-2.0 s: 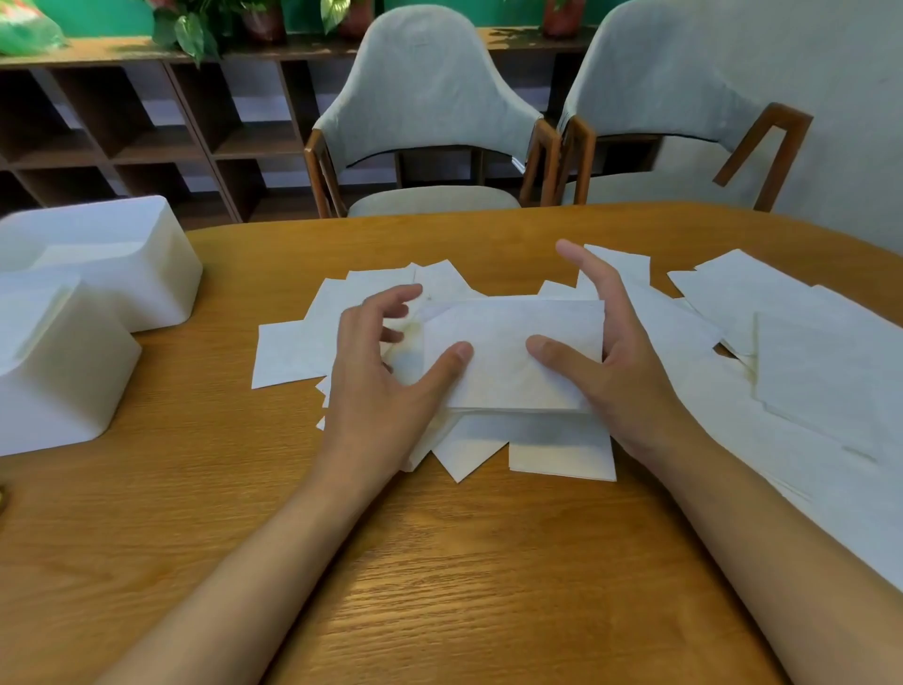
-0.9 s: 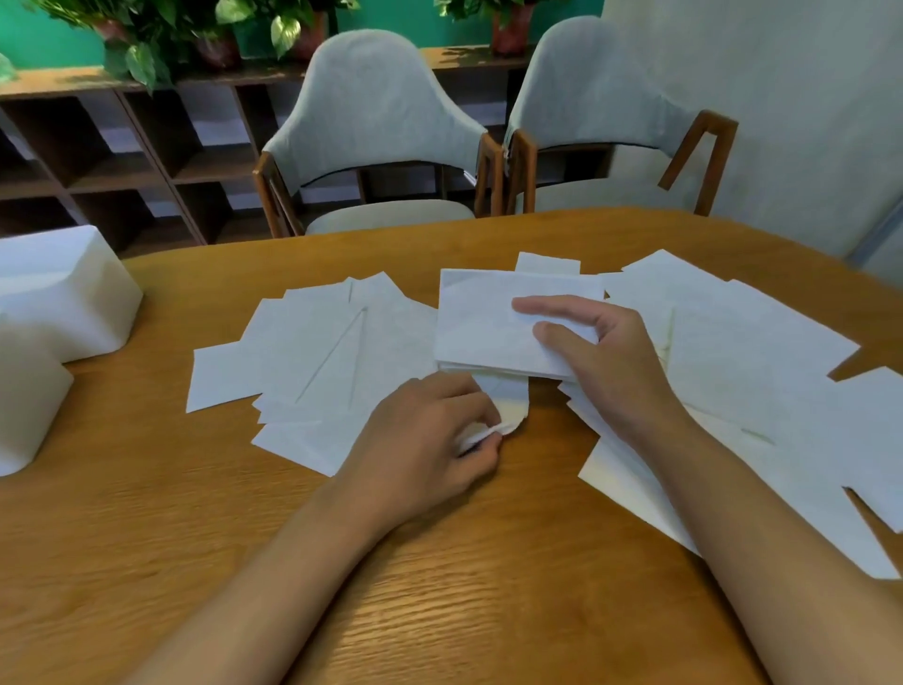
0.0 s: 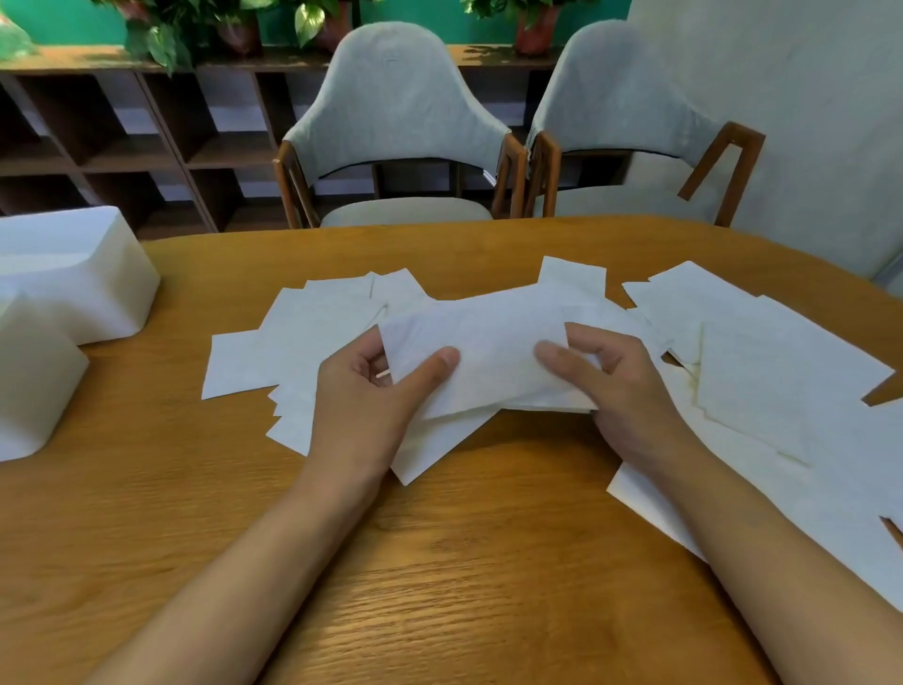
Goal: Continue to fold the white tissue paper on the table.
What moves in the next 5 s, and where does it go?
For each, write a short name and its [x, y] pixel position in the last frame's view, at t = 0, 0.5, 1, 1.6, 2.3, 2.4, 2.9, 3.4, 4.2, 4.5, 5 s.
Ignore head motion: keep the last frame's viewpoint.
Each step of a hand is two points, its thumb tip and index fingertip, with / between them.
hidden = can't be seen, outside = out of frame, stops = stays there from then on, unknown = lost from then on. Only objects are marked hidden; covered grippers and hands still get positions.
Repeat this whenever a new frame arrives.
stack of folded white tissues: [529, 360] [492, 373] [489, 374] [508, 347] [512, 343] [510, 345] [504, 328] [488, 382] [499, 372] [488, 379] [494, 376]
white tissue sheet: [474, 350] [493, 373] hidden hidden hidden hidden hidden hidden hidden hidden hidden
white tissue sheet: [435, 441] [435, 441] [435, 441] [435, 441] [494, 412] [486, 414] [491, 391] [486, 379] hidden hidden hidden
left hand: [451, 352]/[437, 322] [467, 373]/[435, 337] [460, 365]/[423, 327] [448, 357]/[404, 301] [491, 420]/[491, 420] [489, 410]/[491, 414] [471, 372]/[463, 342] [448, 346]/[426, 310] [446, 347]/[404, 302] [432, 337]/[431, 309] [447, 366]/[462, 328]
right hand: [541, 334]/[526, 328] [508, 361]/[544, 266] [509, 355]/[547, 265] [536, 348]/[521, 314] [535, 347]/[513, 323] [533, 347]/[510, 334] [531, 346]/[540, 335] [522, 350]/[525, 281] [528, 348]/[562, 258] [518, 354]/[548, 264] [521, 352]/[506, 322]

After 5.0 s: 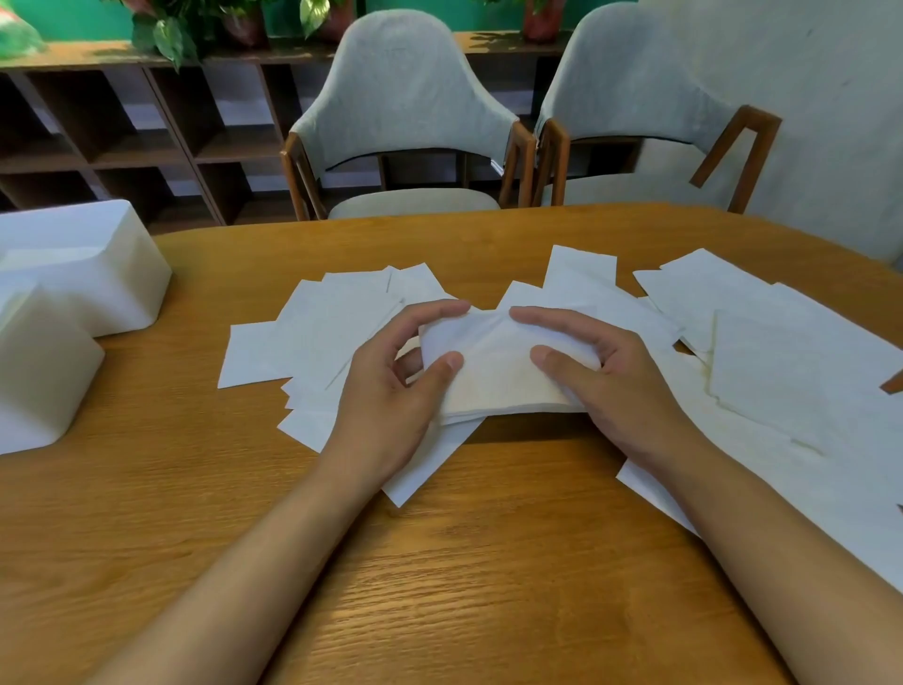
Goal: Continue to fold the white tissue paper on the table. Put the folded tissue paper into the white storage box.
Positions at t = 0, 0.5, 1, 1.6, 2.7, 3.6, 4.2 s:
stack of folded white tissues: [505, 364] [487, 380] [400, 335] [9, 226] [38, 249] stops
left hand: [457, 355]/[472, 317] [436, 325]/[442, 303] [351, 325]/[375, 279] outside [1, 260]/outside [320, 335]/[320, 287] [390, 372]/[369, 375]
right hand: [532, 341]/[516, 311] [507, 360]/[491, 318] [430, 306]/[418, 263] [86, 241]/[88, 159] [56, 254]/[81, 217] [337, 307]/[336, 258] [435, 363]/[428, 326]

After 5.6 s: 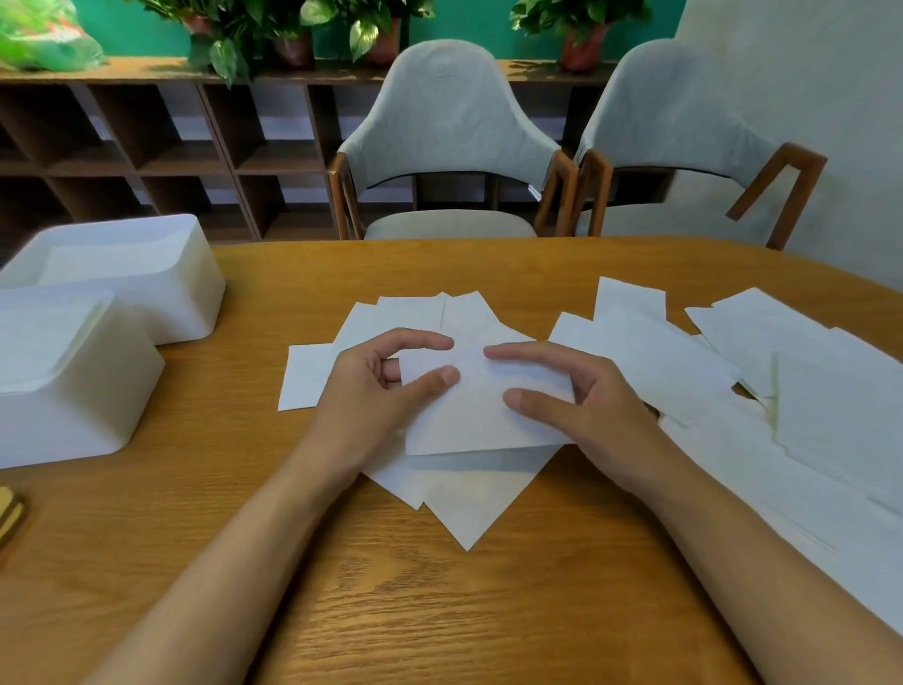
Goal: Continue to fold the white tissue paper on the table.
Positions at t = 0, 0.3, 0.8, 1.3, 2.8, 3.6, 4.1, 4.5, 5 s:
stack of folded white tissues: [487, 403] [531, 369] [546, 357] [527, 369] [500, 392] [522, 377] [559, 388] [504, 388] [485, 401]
white tissue sheet: hidden [432, 395] [440, 382] [470, 408] [500, 392] hidden hidden hidden hidden
white tissue sheet: hidden hidden hidden hidden hidden [410, 347] [465, 375] [490, 409] [485, 401]
left hand: [450, 366]/[450, 344] [462, 417]/[450, 368] [429, 394]/[425, 394] [440, 374]/[444, 377] [457, 373]/[439, 314] [411, 363]/[406, 369] [383, 344]/[383, 358] [450, 359]/[447, 344] [456, 360]/[439, 324]
right hand: [504, 388]/[494, 349] [553, 351]/[543, 328] [572, 341]/[563, 319] [529, 347]/[504, 340] [518, 375]/[505, 346] [549, 359]/[538, 339] [557, 330]/[528, 326] [528, 355]/[519, 348] [496, 383]/[527, 292]

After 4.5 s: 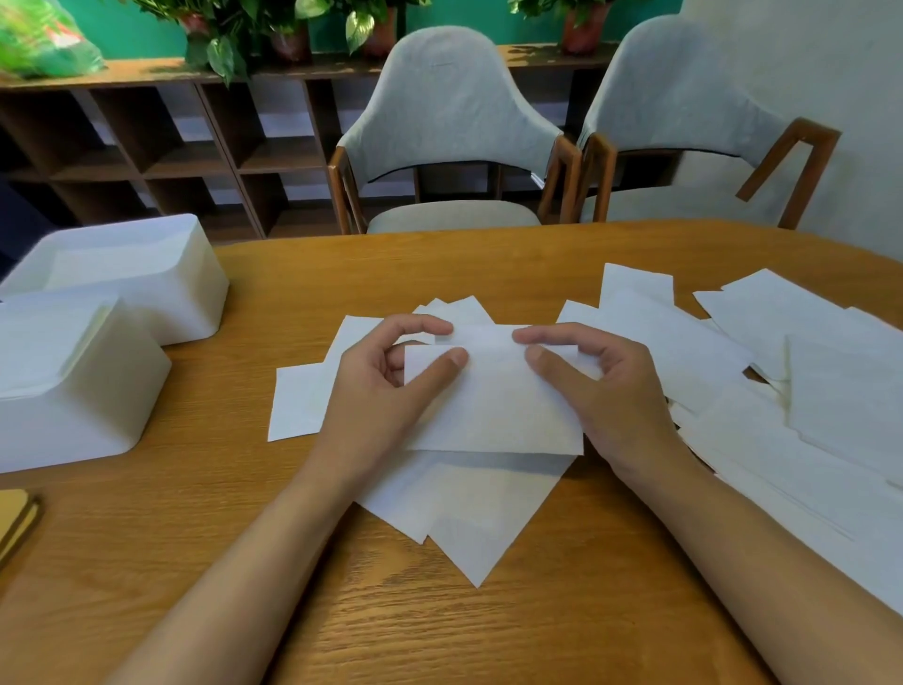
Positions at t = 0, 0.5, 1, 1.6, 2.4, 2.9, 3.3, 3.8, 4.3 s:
stack of folded white tissues: [508, 379] [489, 392] [494, 386] [552, 340] [559, 333] [555, 337] [556, 321] [543, 376] [491, 399]
white tissue sheet: hidden hidden hidden [484, 410] [513, 408] [499, 428] [498, 433] [506, 417] [488, 402]
left hand: [452, 351]/[449, 336] [459, 352]/[440, 316] [463, 351]/[437, 316] [499, 430]/[472, 369] [499, 429]/[483, 428] [455, 398]/[453, 395] [464, 418]/[470, 415] [453, 366]/[456, 360] [459, 363]/[458, 349]
right hand: [531, 344]/[522, 337] [499, 373]/[528, 280] [512, 364]/[500, 338] [579, 325]/[567, 305] [592, 321]/[580, 298] [589, 325]/[575, 303] [597, 312]/[581, 288] [522, 352]/[514, 353] [501, 381]/[519, 288]

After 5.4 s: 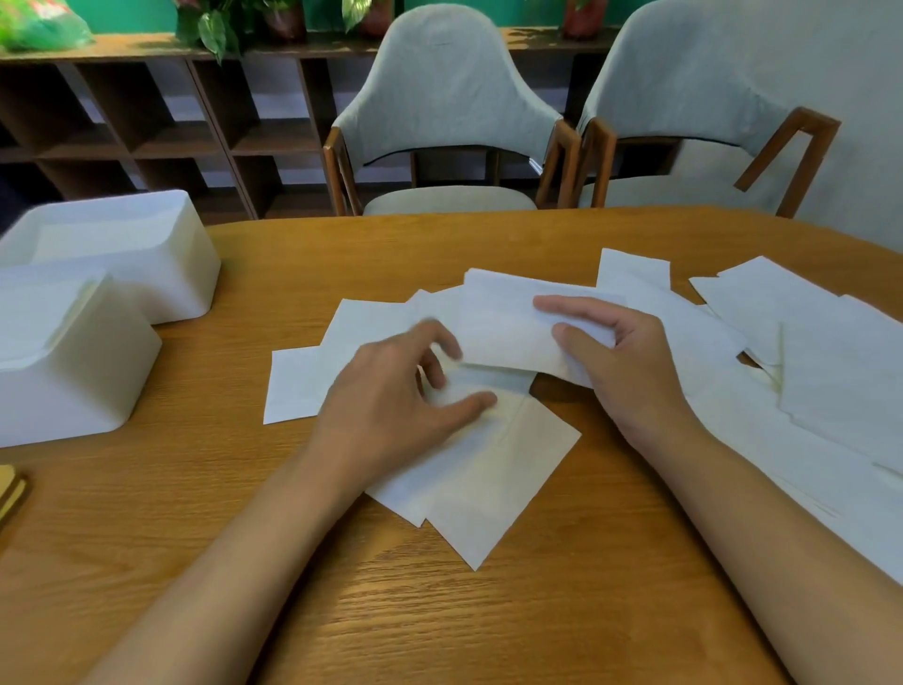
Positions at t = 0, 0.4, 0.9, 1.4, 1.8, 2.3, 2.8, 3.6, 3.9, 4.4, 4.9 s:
stack of folded white tissues: [536, 326] [538, 327] [540, 325] [544, 301] [576, 321] [569, 357] [535, 327] [605, 274] [587, 272] [550, 320] [504, 361]
white tissue sheet: [473, 417] [473, 417] [493, 397] [463, 349] [442, 325] [449, 351] [457, 365] [462, 384] [475, 373] [484, 362] [494, 372]
left hand: [493, 397]/[458, 355] [512, 440]/[487, 392] [502, 423]/[494, 424] [399, 295]/[403, 320] [350, 258]/[385, 275] [426, 318]/[398, 254] [408, 320]/[417, 316] [436, 371]/[452, 350] [436, 359]/[461, 331] [445, 333]/[449, 277] [447, 325]/[444, 314]
right hand: [558, 318]/[539, 297] [563, 317]/[544, 300] [562, 317]/[542, 304] [617, 266]/[550, 284] [531, 307]/[525, 302] [525, 336]/[527, 329] [559, 299]/[540, 304] [625, 261]/[612, 245] [617, 261]/[590, 247] [535, 312]/[534, 328] [533, 325]/[523, 330]

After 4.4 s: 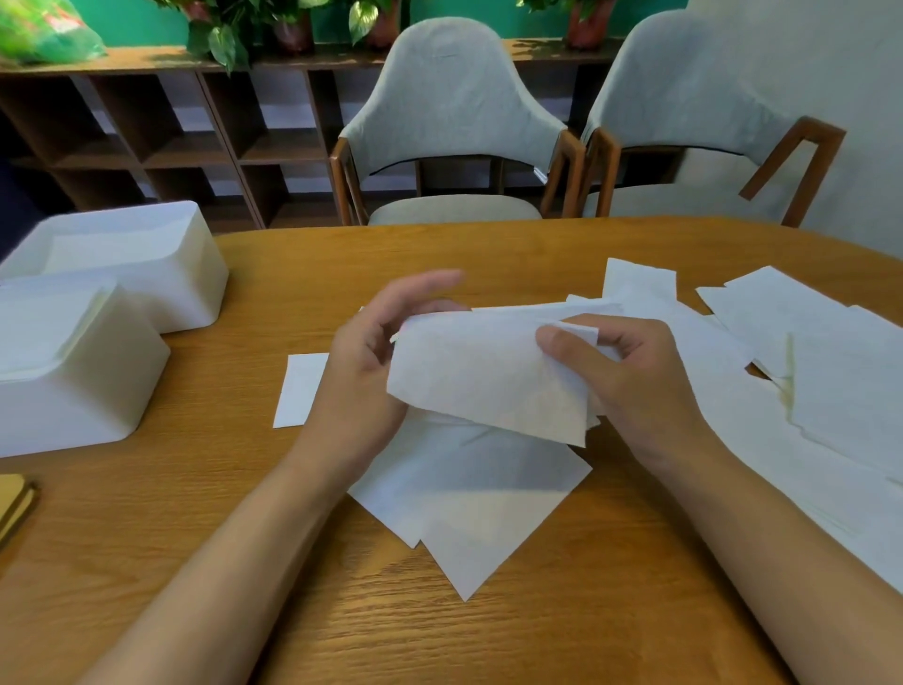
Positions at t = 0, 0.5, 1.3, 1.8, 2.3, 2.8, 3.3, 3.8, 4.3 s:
stack of folded white tissues: [557, 332] [511, 373] [513, 379] [598, 346] [606, 343] [586, 381] [560, 392] [557, 389] [564, 371]
white tissue sheet: [491, 374] [501, 384] [513, 379] hidden hidden hidden hidden hidden hidden
white tissue sheet: [579, 415] [579, 415] [579, 415] [579, 415] [550, 399] [581, 388] [613, 397] hidden hidden
left hand: [452, 345]/[456, 289] [453, 337]/[451, 325] [450, 335]/[430, 299] [515, 334]/[498, 293] [498, 416]/[515, 373] [528, 382]/[526, 354] [522, 355]/[499, 320] [520, 355]/[498, 323] [503, 345]/[489, 302]
right hand: [542, 325]/[541, 340] [540, 338]/[530, 342] [536, 331]/[566, 253] [616, 333]/[611, 302] [630, 331]/[624, 304] [591, 359]/[594, 352] [571, 367]/[605, 279] [570, 365]/[613, 277] [590, 362]/[575, 343]

